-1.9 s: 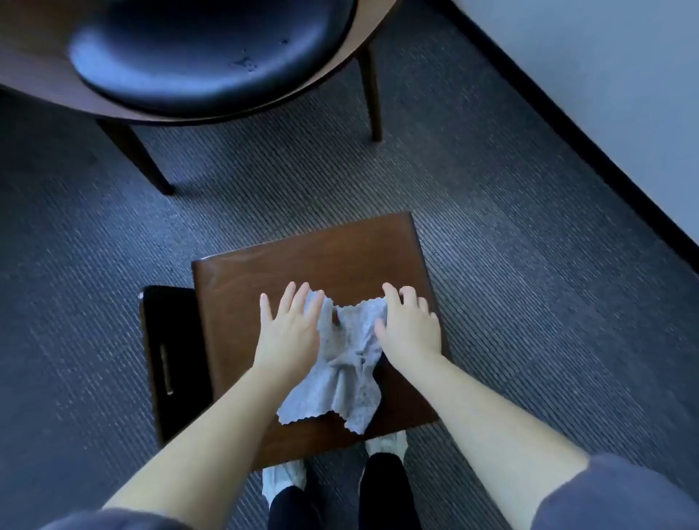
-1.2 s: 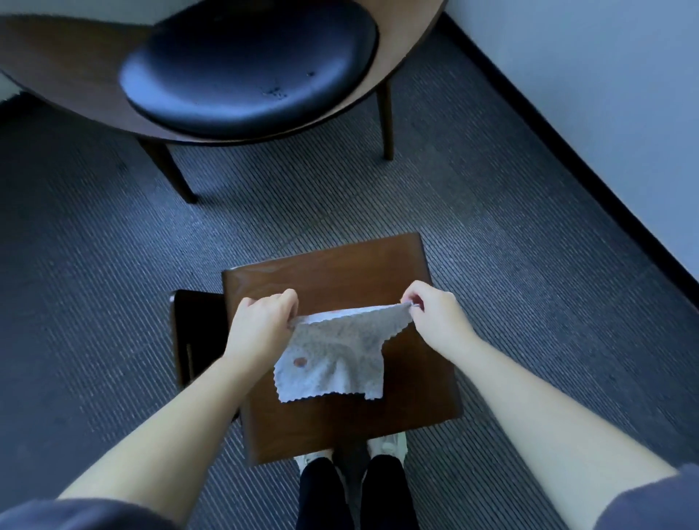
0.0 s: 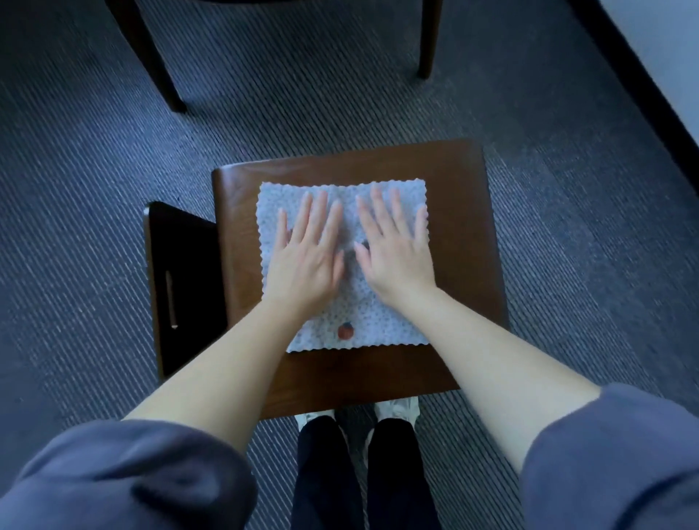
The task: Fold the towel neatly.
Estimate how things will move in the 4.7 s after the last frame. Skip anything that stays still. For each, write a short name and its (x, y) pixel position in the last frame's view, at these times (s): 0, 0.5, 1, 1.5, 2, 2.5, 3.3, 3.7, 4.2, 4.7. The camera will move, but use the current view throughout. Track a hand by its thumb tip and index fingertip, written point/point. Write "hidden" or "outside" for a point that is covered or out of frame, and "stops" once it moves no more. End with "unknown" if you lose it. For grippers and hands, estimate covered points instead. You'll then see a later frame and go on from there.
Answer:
small patterned white towel: (347, 266) (345, 266) (353, 260) (356, 260) (350, 277) (350, 293) (346, 282) (346, 281) (344, 280) (345, 262)
left hand: (341, 250)/(331, 210) (320, 248)/(296, 206) (330, 264)/(307, 219) (310, 323)/(302, 288) (273, 357)/(279, 353) (273, 290)/(278, 294) (260, 258)/(254, 274) (318, 276)/(304, 236) (311, 289)/(283, 241) (318, 284)/(291, 236)
right hand: (360, 241)/(366, 198) (379, 244)/(394, 202) (375, 258)/(400, 213) (397, 321)/(397, 283) (442, 347)/(434, 347) (425, 270)/(422, 277) (413, 231)/(422, 241) (376, 267)/(374, 227) (388, 274)/(393, 228) (365, 272)/(389, 224)

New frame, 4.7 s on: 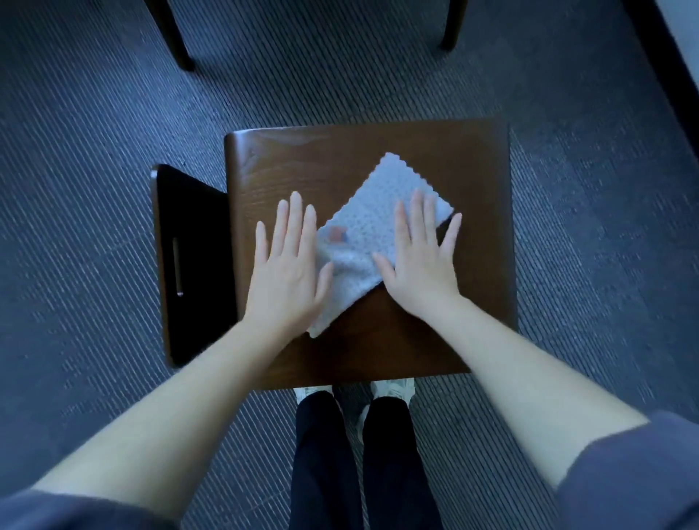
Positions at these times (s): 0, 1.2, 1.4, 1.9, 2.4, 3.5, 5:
small patterned white towel: (358, 240) (372, 236) (371, 239) (371, 239) (354, 262) (361, 251) (368, 251)
left hand: (330, 261)/(305, 210) (353, 282)/(348, 231) (350, 288)/(340, 238) (317, 306)/(322, 310) (321, 302)/(323, 306) (317, 217)/(319, 235) (369, 247)/(350, 203)
right hand: (378, 252)/(405, 204) (380, 276)/(399, 230) (378, 280)/(396, 232) (396, 333)/(381, 318) (369, 339)/(368, 323) (392, 208)/(395, 219) (415, 250)/(428, 287)

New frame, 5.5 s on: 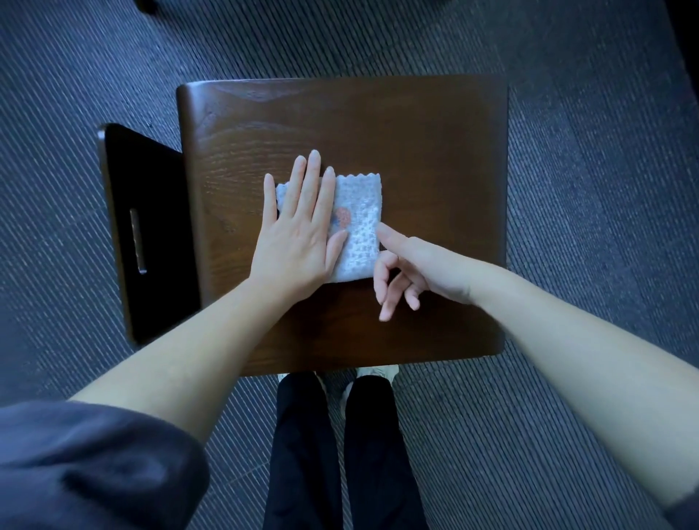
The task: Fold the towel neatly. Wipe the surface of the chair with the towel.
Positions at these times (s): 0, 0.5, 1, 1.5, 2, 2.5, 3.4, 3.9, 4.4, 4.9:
small patterned white towel: (343, 227) (342, 230) (326, 232) (313, 236) (323, 238) (322, 240) (311, 414) hidden hidden hidden
left hand: (345, 221)/(324, 167) (343, 226)/(321, 169) (328, 244)/(305, 184) (304, 235)/(283, 182) (288, 230)/(261, 182) (282, 217)/(270, 194) unknown

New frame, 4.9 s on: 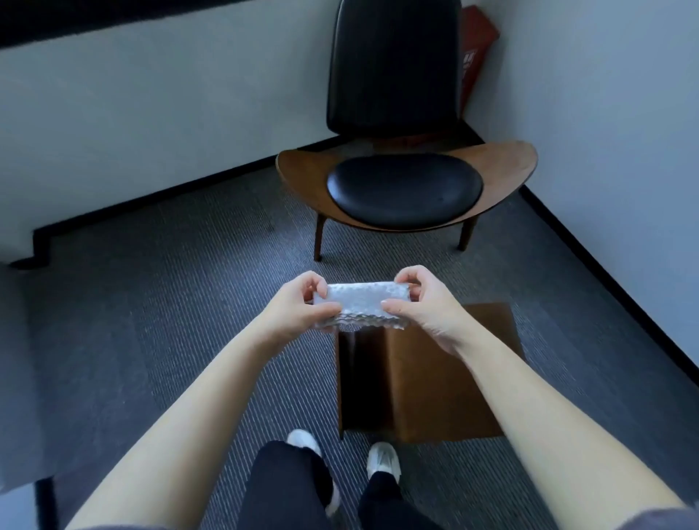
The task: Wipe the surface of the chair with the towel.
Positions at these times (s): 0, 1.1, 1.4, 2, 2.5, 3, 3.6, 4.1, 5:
small patterned white towel: (360, 303) (278, 190) (335, 206) (335, 212) (336, 209) (350, 216) (348, 213) (326, 207) (285, 180)
left hand: (337, 312)/(324, 299) (265, 174)/(270, 170) (286, 178)/(282, 181) (285, 177)/(288, 181) (281, 170)/(287, 174) (282, 169)/(288, 172) (283, 171)/(288, 174) (282, 171)/(287, 176) (279, 164)/(283, 170)
right hand: (383, 307)/(393, 286) (281, 193)/(276, 180) (339, 205)/(337, 203) (329, 224)/(331, 212) (335, 213)/(335, 212) (347, 218)/(349, 217) (342, 217)/(340, 220) (323, 212)/(326, 206) (285, 181)/(285, 178)

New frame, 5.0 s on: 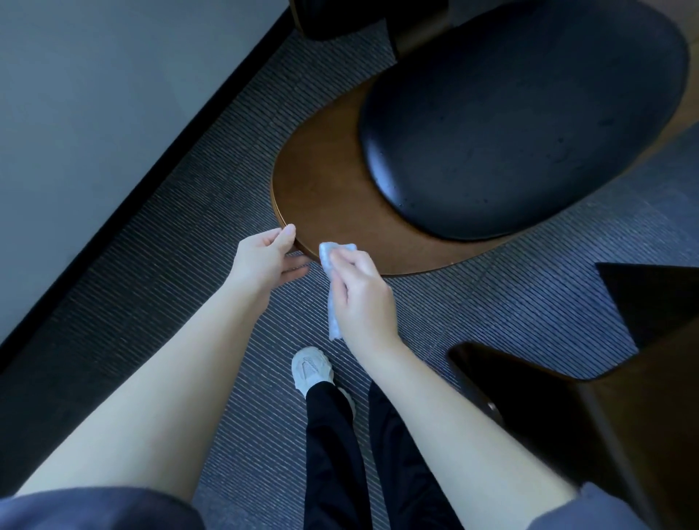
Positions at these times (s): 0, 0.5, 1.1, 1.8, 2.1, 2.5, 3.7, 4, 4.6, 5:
small patterned white towel: (333, 268) (330, 259) (291, 216) (289, 180) (301, 171) (324, 127) (380, 68) (383, 70) (363, 98) (335, 115)
left hand: (290, 227)/(308, 237) (285, 223)/(300, 233) (265, 198)/(276, 202) (276, 159)/(287, 161) (282, 151)/(291, 153) (296, 139)/(300, 141) (313, 125)/(315, 127) (313, 126)/(315, 127) (309, 126)/(314, 127) (313, 118)/(312, 125)
right hand: (336, 272)/(328, 260) (335, 263)/(324, 249) (294, 207)/(293, 215) (292, 167)/(287, 171) (307, 152)/(306, 166) (334, 113)/(332, 122) (389, 65)/(384, 69) (389, 68)/(381, 72) (371, 90)/(365, 97) (356, 107)/(341, 113)

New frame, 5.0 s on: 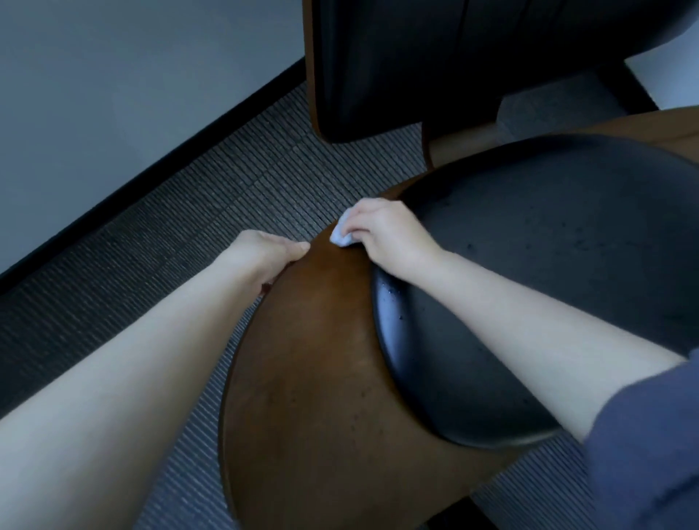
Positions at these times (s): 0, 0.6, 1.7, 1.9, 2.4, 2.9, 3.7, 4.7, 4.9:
small patterned white towel: (342, 232) (310, 322) (290, 457) (318, 413) (316, 448) (381, 493) (488, 468) (308, 473) (364, 429)
left hand: (313, 244)/(310, 248) (240, 346)/(257, 335) (226, 429)/(262, 427) (224, 431)/(262, 427) (227, 433)/(255, 438) (230, 463)/(275, 502) (228, 464)/(274, 463) (239, 463)/(271, 458) (229, 452)/(266, 462)
right hand: (372, 229)/(350, 229) (328, 333)/(306, 330) (301, 478)/(284, 461) (329, 426)/(310, 410) (320, 467)/(306, 446) (381, 514)/(368, 496) (487, 486)/(475, 462) (320, 502)/(297, 489) (372, 454)/(355, 431)

